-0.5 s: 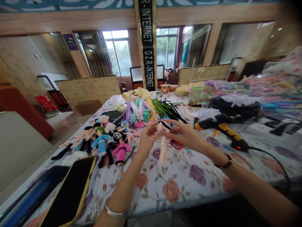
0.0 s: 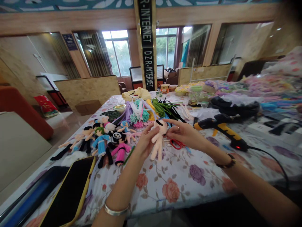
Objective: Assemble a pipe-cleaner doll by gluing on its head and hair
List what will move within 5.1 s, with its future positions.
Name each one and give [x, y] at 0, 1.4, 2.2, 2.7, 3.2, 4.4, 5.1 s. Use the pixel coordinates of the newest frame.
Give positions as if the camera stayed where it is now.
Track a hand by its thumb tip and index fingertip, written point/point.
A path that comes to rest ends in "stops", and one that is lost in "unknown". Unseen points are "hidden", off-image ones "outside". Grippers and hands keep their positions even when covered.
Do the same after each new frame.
black and yellow hot glue gun: [220, 125] [220, 125] [220, 125] [220, 125] [224, 123] [192, 122] [192, 120]
left hand: [160, 128]/[158, 124] [158, 127]/[158, 125] [161, 129]/[158, 124] [155, 126]/[153, 123] [155, 126]/[151, 125] [156, 128]/[151, 123] [158, 128]/[153, 123]
right hand: [168, 135]/[161, 121] [166, 133]/[164, 124] [177, 119]/[175, 118] [229, 124]/[236, 130] [212, 134]/[210, 132] [185, 128]/[187, 131] [182, 125]/[186, 131]

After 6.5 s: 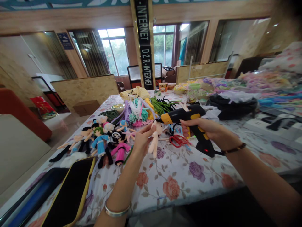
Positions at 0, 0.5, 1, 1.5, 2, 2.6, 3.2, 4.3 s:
left hand: [157, 126]/[155, 123] [157, 127]/[155, 124] [157, 126]/[155, 123] [156, 126]/[153, 122] [156, 126]/[152, 121] [155, 126]/[149, 121] [154, 125]/[148, 121] [152, 124]/[146, 121]
right hand: [179, 122]/[186, 128] [180, 122]/[186, 128] [180, 122]/[187, 128] [180, 122]/[186, 128] [179, 124]/[187, 129] [178, 125]/[186, 130] [178, 125]/[186, 131] [174, 127]/[179, 133]

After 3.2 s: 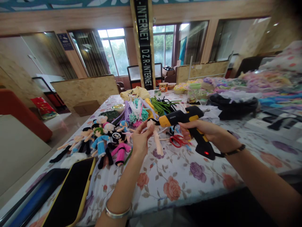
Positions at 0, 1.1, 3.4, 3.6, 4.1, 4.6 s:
black and yellow hot glue gun: [188, 119] [187, 120] hidden [218, 119] stops
left hand: [155, 125]/[149, 121] [153, 124]/[146, 121] [157, 127]/[150, 121] [159, 128]/[152, 121] [163, 130]/[157, 121] [163, 129]/[158, 121]
right hand: [178, 125]/[187, 131] [175, 128]/[179, 133] unknown

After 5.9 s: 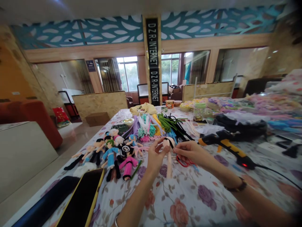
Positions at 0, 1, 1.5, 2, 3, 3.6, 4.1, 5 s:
left hand: [170, 146]/[166, 138] [169, 147]/[164, 139] [170, 147]/[166, 139] [171, 147]/[166, 140] [171, 146]/[166, 142] [172, 146]/[168, 143] [173, 147]/[169, 144] [174, 150]/[167, 141]
right hand: [172, 150]/[176, 156] [171, 151]/[176, 159] [172, 153]/[176, 158] [171, 151]/[178, 150] [173, 149]/[173, 142] [175, 150]/[173, 147] [176, 148]/[172, 147] [177, 151]/[175, 147]

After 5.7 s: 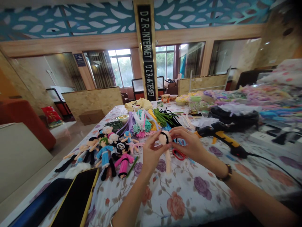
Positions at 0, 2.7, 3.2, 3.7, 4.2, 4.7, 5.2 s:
peach pipe-cleaner doll with black hair strand: [167, 149] [156, 145] [156, 145] [169, 148] [170, 152] [172, 147] [173, 149]
black and yellow hot glue gun: [219, 131] [219, 131] [220, 131] [221, 131] [221, 119] [207, 120] [195, 127]
left hand: [169, 146]/[161, 131] [154, 140]/[152, 136] [154, 139]/[151, 135] [170, 146]/[164, 133] [169, 151]/[161, 132] [171, 152]/[176, 149] [174, 159]/[180, 157]
right hand: [171, 143]/[170, 138] [222, 136]/[246, 146] unknown

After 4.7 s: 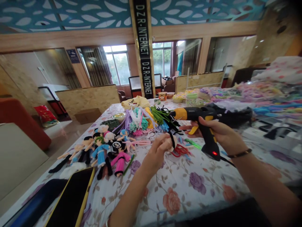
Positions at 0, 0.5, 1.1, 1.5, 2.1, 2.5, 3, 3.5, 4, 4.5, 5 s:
black and yellow hot glue gun: [201, 117] [190, 124] [190, 124] [201, 119] [205, 126] stops
left hand: [167, 149]/[171, 147] [170, 157]/[175, 154] [168, 153]/[174, 153] [164, 150]/[171, 147] [160, 145]/[165, 142] stops
right hand: [195, 117]/[196, 126] [184, 124]/[182, 130] [187, 127]/[184, 127] [197, 121]/[196, 127] [201, 139]/[200, 140] [198, 142]/[198, 142] [198, 142]/[199, 142] [197, 141]/[200, 142] [197, 141]/[201, 142] stops

